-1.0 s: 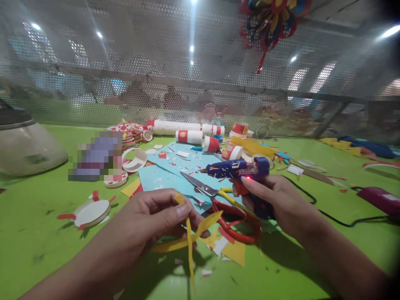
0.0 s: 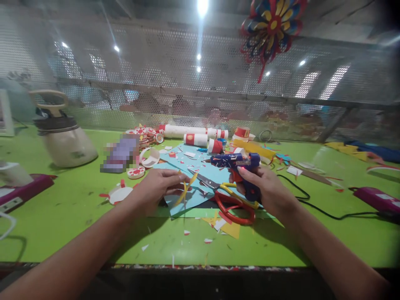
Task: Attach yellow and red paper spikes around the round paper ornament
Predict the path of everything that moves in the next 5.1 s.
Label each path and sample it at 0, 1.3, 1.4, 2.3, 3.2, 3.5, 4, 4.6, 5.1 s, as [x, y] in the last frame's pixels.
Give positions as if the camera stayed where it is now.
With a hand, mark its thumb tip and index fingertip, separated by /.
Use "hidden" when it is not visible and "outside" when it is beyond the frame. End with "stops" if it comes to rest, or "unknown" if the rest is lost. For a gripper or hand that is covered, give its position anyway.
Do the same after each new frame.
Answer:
blue hot glue gun: [239, 163] [227, 179] [228, 179] [228, 181] [235, 172] [231, 176] hidden hidden [247, 185]
yellow paper spike: [185, 192] [190, 197] [189, 197] [188, 196] [190, 190] [190, 188] [194, 190] [196, 193] [202, 201]
yellow paper spike: [185, 192] [178, 199] [178, 200] [178, 199] [184, 196] [185, 195] [189, 196] hidden hidden
left hand: [190, 177]/[191, 182] [189, 182]/[189, 190] [189, 182]/[190, 190] [186, 183]/[189, 189] [187, 179]/[189, 185] [186, 177]/[193, 184] [193, 177]/[202, 178] [197, 183]/[201, 195] [201, 193]/[205, 195]
right hand: [238, 170]/[235, 179] [229, 189]/[235, 202] [229, 189]/[236, 203] [230, 191]/[237, 205] [231, 179]/[235, 173] [236, 174]/[234, 169] [196, 171]/[206, 187] [206, 169]/[210, 178] [197, 185]/[199, 190]

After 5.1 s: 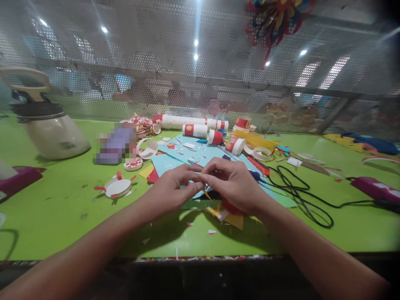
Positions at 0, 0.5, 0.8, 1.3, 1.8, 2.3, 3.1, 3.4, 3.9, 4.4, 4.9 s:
yellow paper spike: [206, 193] [195, 186] [191, 182] [198, 192] [193, 195] [192, 201] [198, 204] [194, 207] [193, 197] [192, 197] [195, 195]
yellow paper spike: hidden [207, 180] [206, 183] [208, 180] [207, 198] [206, 202] [208, 200] [207, 204] [210, 192] [204, 185] [203, 188]
left hand: [205, 185]/[209, 187] [196, 169]/[195, 164] [195, 171]/[188, 160] [200, 174]/[193, 161] [199, 174]/[192, 163] [197, 175]/[188, 166] [199, 183]/[201, 188] [199, 181]/[204, 188] [199, 180]/[200, 185] stops
right hand: [201, 177]/[203, 182] [213, 158]/[217, 165] [210, 162]/[214, 168] [206, 169]/[211, 176] [206, 177]/[206, 183] [205, 179]/[205, 186] [211, 177]/[208, 182] [210, 180]/[206, 184] [215, 168]/[216, 174] [207, 165]/[212, 171] [207, 168]/[210, 174]

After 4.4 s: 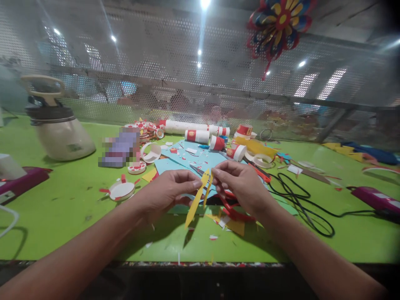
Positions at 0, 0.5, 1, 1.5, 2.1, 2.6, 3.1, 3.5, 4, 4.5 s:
right hand: [211, 170]/[215, 176] [211, 173]/[213, 179] [209, 174]/[213, 180] [209, 174]/[213, 179] [209, 174]/[212, 180] [209, 174]/[212, 179] [208, 173]/[212, 179] [208, 174]/[212, 179] [210, 170]/[208, 181] [207, 175]/[208, 184]

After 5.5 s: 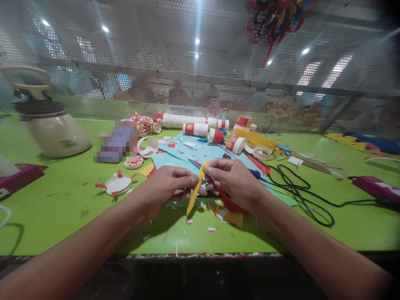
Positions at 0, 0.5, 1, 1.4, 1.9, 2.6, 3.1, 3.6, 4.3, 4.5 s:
yellow paper spike: [196, 192] [196, 192] [195, 191] [195, 190] [196, 188] [195, 189] [195, 188] [197, 185] [203, 181] [204, 181]
left hand: [205, 181]/[201, 186] [206, 185]/[203, 190] [207, 186]/[203, 191] [204, 184]/[201, 188] [201, 181]/[203, 186] [203, 181]/[199, 186] [201, 184]/[199, 188] [197, 179]/[199, 182] [194, 169]/[188, 168] [195, 168]/[187, 171]
right hand: [204, 169]/[207, 176] [204, 168]/[208, 176] [205, 169]/[208, 176] [201, 172]/[204, 181] [202, 171]/[208, 180] [199, 172]/[207, 181] [201, 171]/[208, 179] [203, 170]/[208, 179] [208, 166]/[214, 175] [209, 165]/[216, 175]

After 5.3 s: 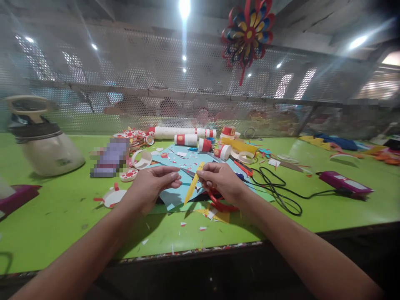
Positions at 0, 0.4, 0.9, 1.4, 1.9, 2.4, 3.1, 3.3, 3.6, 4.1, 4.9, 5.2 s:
yellow paper spike: [193, 185] [193, 185] [193, 185] [194, 184] [194, 185] [189, 196] [189, 197] [188, 196] [187, 195] [189, 194] [189, 200] [187, 201]
left hand: [182, 175]/[180, 171] [182, 175]/[177, 175] [182, 174]/[179, 167] [181, 172]/[176, 171] [175, 164]/[173, 173] [193, 188]/[192, 191] [193, 188]/[193, 192] stops
right hand: [196, 172]/[204, 179] [195, 172]/[203, 179] [195, 172]/[204, 180] [196, 172]/[204, 179] [196, 172]/[205, 179] [192, 179]/[199, 185] [192, 180]/[198, 187] [192, 179]/[197, 186] [192, 179]/[195, 186] [190, 183]/[196, 188] [191, 177]/[197, 185] [192, 176]/[196, 186]

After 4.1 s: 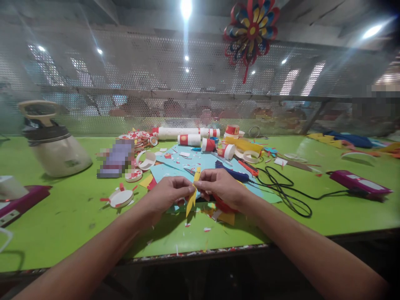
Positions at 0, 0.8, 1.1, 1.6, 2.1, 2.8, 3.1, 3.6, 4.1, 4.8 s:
yellow paper spike: hidden hidden hidden [191, 197] [195, 189] [196, 186] [197, 186] [197, 186] [198, 186] [196, 189]
left hand: [198, 189]/[194, 194] [199, 189]/[197, 194] [199, 189]/[196, 195] [199, 186]/[194, 194] [197, 181]/[189, 192] [194, 184]/[193, 187] [193, 183]/[191, 185] [195, 184]/[193, 188] [194, 184]/[191, 187] [194, 184]/[193, 185]

